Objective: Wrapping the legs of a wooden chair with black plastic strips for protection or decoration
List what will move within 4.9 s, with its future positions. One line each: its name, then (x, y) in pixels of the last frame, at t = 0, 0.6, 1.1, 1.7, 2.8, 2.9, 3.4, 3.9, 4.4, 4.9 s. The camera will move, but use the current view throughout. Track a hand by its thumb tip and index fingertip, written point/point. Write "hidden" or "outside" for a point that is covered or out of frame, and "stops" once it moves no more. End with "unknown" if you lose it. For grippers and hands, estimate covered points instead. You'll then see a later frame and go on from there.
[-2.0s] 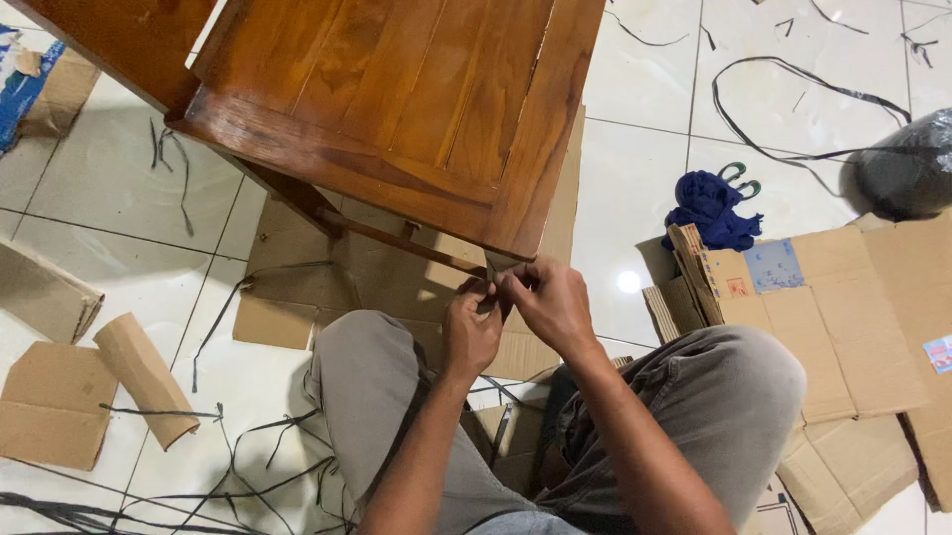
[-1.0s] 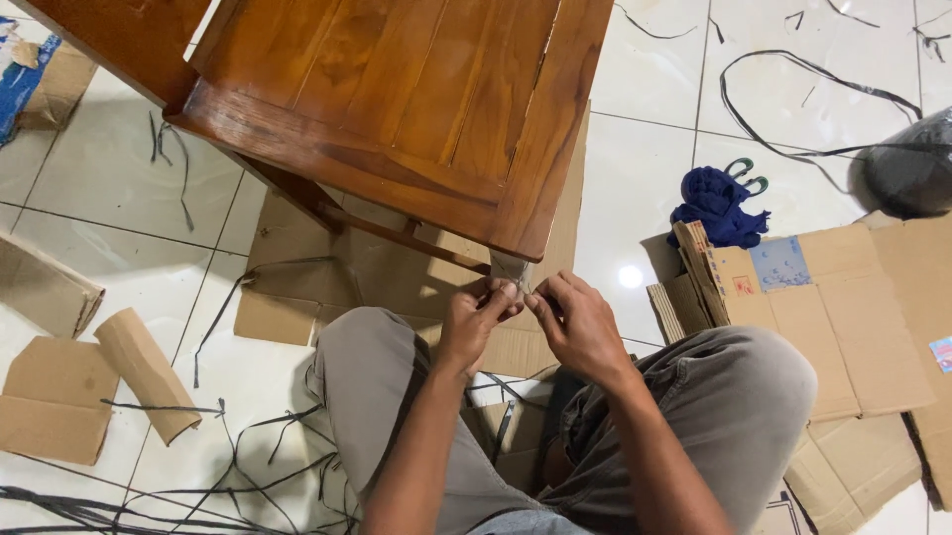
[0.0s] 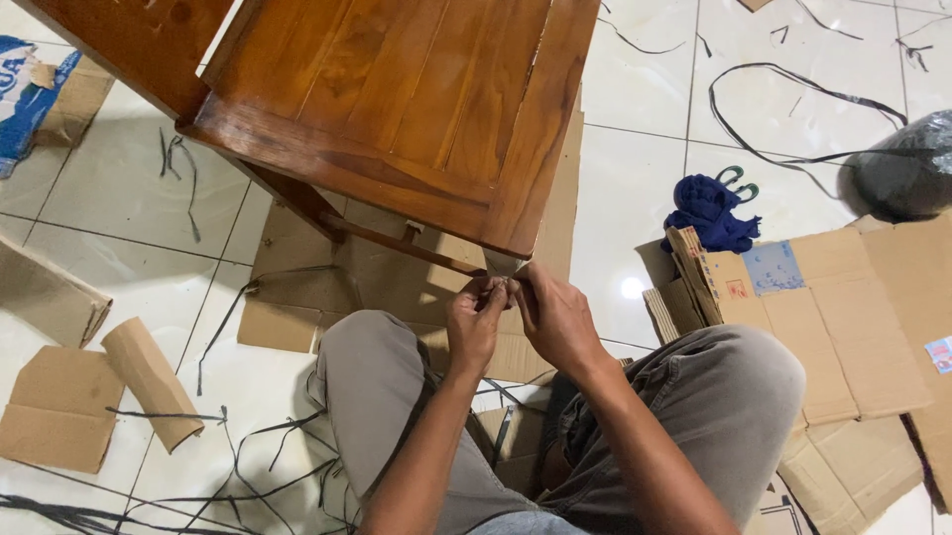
left hand: (505, 287)/(506, 288) (506, 293)/(504, 289) (507, 284)/(508, 286) (493, 286)/(501, 286) (514, 294)/(502, 288) (501, 288)/(503, 290) (509, 288)/(509, 296) (489, 281)/(488, 290) (491, 270)/(501, 282) (482, 270)/(486, 270)
right hand: (514, 287)/(517, 284) (525, 291)/(517, 282) (523, 286)/(518, 286) (518, 279)/(522, 284) (527, 287)/(523, 286) (525, 285)/(522, 286) (531, 288)/(523, 285) (541, 248)/(549, 231) (535, 236)/(549, 231) (534, 232)/(547, 228)

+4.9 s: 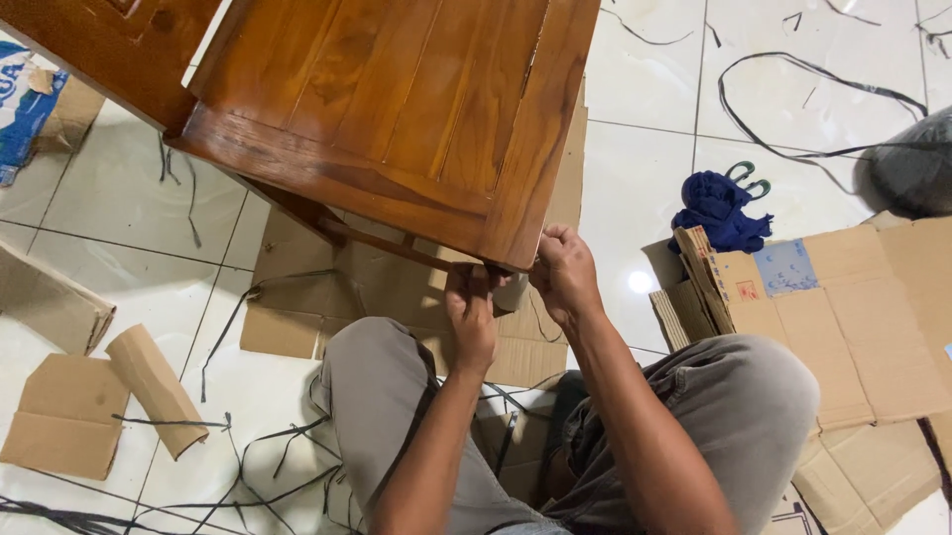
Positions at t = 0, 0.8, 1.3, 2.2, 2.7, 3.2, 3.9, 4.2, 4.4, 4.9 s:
left hand: (479, 275)/(484, 275) (492, 278)/(501, 288) (503, 286)/(513, 295) (507, 290)/(509, 295) (498, 289)/(504, 291) (505, 279)/(506, 272) (489, 272)/(493, 272) (501, 269)/(502, 262) stops
right hand: (532, 236)/(545, 231) (528, 266)/(524, 270) (527, 266)/(524, 272) (517, 277)/(510, 271) (509, 282)/(502, 273) (511, 275)/(508, 272) (516, 277)/(512, 274) (517, 276)/(515, 272) (520, 274)/(524, 273) (518, 276)/(514, 269)

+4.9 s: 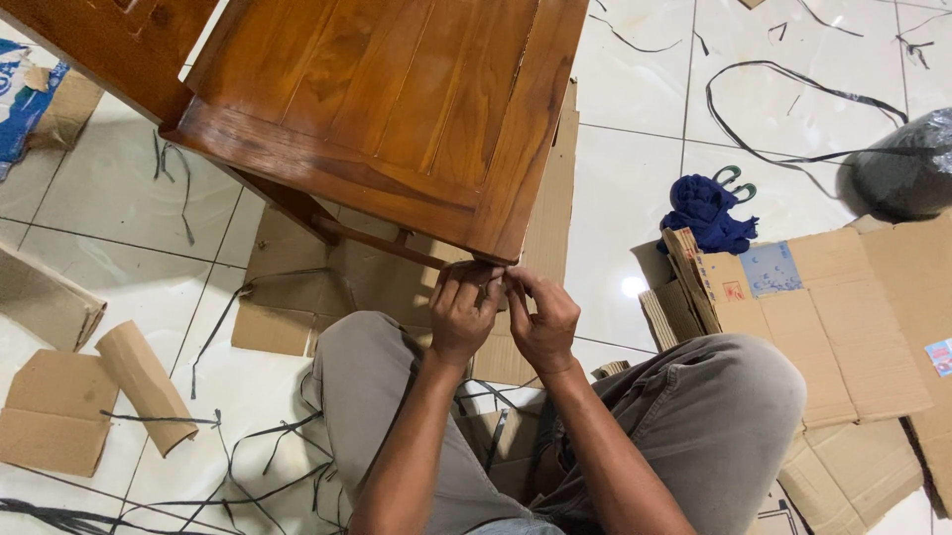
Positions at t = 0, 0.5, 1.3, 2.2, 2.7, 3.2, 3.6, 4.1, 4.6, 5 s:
left hand: (495, 275)/(495, 268) (491, 272)/(495, 268) (498, 273)/(490, 269) (495, 277)/(492, 277) (493, 271)/(488, 269) (496, 276)/(482, 270) (493, 270)/(483, 270) (489, 272)/(481, 273) stops
right hand: (511, 279)/(507, 272) (512, 280)/(508, 278) (506, 280)/(505, 275) (504, 281)/(500, 276) (511, 277)/(508, 274) (518, 273)/(515, 272) (513, 276)/(510, 277) (509, 287)/(509, 291) (507, 290)/(505, 294) (512, 289)/(501, 280)

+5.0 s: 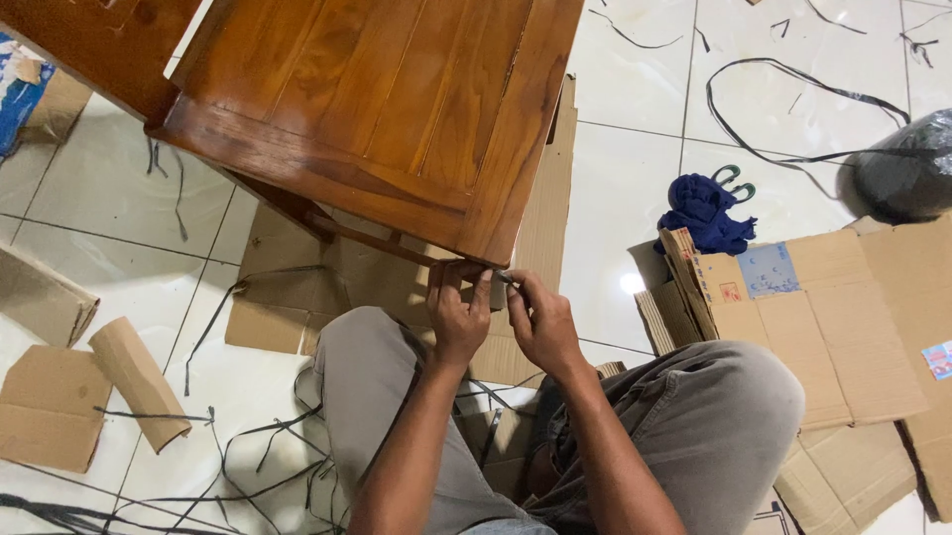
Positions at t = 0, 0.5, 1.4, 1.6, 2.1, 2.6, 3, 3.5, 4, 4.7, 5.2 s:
black plastic strip: (501, 275) (498, 279) (502, 279) (503, 277) (507, 275) (485, 301) (461, 314) (436, 289) stops
black plastic strip: hidden hidden hidden hidden hidden hidden hidden hidden hidden (347, 396) (405, 355)
left hand: (486, 275)/(477, 277) (487, 269)/(480, 276) (486, 275)/(479, 275) (485, 275)/(476, 275) (484, 272)/(481, 270) (465, 304)/(462, 306) (441, 351)/(445, 351) (396, 396)/(395, 396) (329, 440)/(317, 436) (316, 413)/(308, 401) (409, 343)/(405, 337)
right hand: (512, 289)/(501, 280) (515, 295)/(502, 287) (519, 292)/(508, 284) (519, 291)/(509, 282) (536, 284)/(524, 276) (508, 310)/(501, 298) (478, 322)/(479, 308) (410, 371)/(409, 369) (390, 415)/(395, 408) (392, 411)/(393, 406) (413, 357)/(407, 356)

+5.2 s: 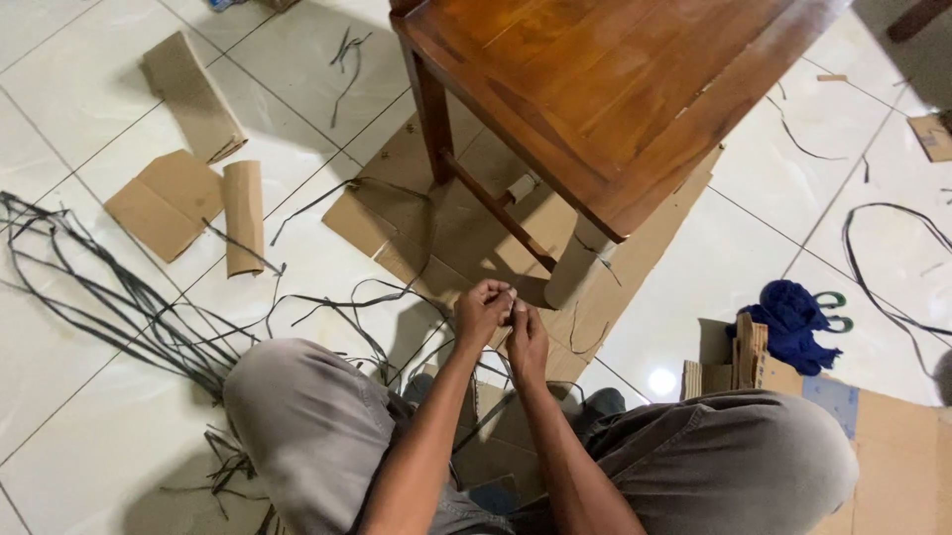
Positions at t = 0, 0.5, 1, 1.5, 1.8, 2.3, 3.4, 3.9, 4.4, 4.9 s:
black plastic strip: (510, 302) (544, 300) (530, 307) (487, 310) (438, 316) (399, 351) (418, 346) hidden hidden hidden
black plastic strip: hidden hidden hidden hidden hidden hidden (392, 337) (399, 324) (443, 325) (511, 303)
left hand: (511, 297)/(508, 290) (516, 263)/(513, 267) (481, 254)/(482, 265) (419, 267)/(422, 273) (356, 293)/(357, 299) (305, 361)/(309, 360) (354, 350)/(355, 351) (393, 331)/(407, 358) (409, 302)/(412, 304) (513, 301)/(508, 299)
right hand: (519, 306)/(507, 304) (557, 320)/(555, 328) (569, 328)/(564, 339) (541, 330)/(536, 340) (515, 330)/(510, 335) (471, 331)/(475, 337) (409, 401)/(432, 377) (417, 345)/(418, 351) (460, 366)/(471, 371) (517, 315)/(519, 300)

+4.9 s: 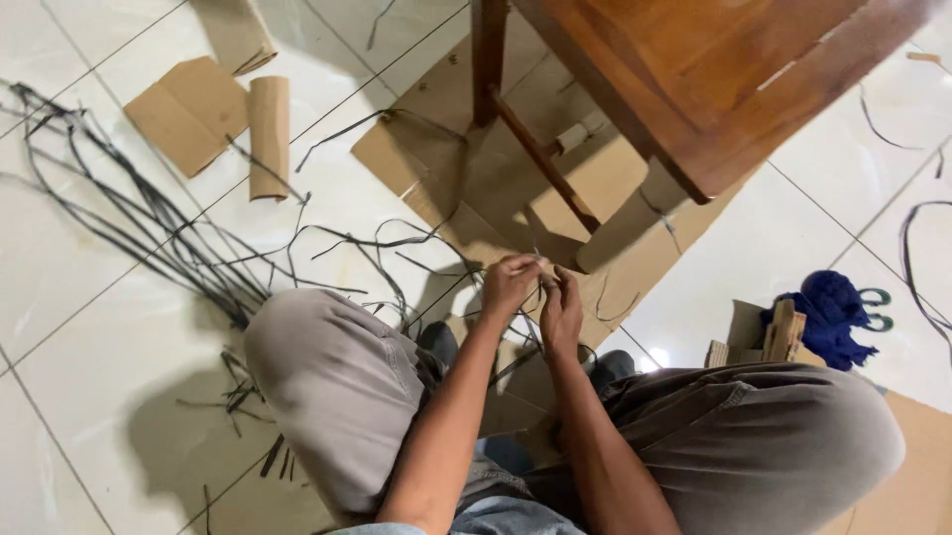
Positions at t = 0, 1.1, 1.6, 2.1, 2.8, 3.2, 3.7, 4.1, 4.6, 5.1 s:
black plastic strip: (543, 267) (635, 277) (638, 245) (647, 237) (656, 237) (648, 237) stops
left hand: (546, 266)/(540, 264) (622, 260)/(617, 221) (625, 259)/(618, 223) (615, 238)/(627, 212) (622, 212)/(634, 195) (623, 187)/(626, 192) (628, 191)/(629, 193) (621, 202)/(620, 197) (633, 202)/(633, 198) (624, 207)/(619, 203)
right hand: (551, 280)/(552, 266) (644, 303)/(640, 310) (668, 219)/(663, 221) (668, 231)/(667, 223) (665, 231)/(665, 226) (661, 229)/(651, 224) (656, 244)/(650, 206) (650, 242)/(643, 209) (653, 234)/(640, 220) (658, 238)/(650, 210)

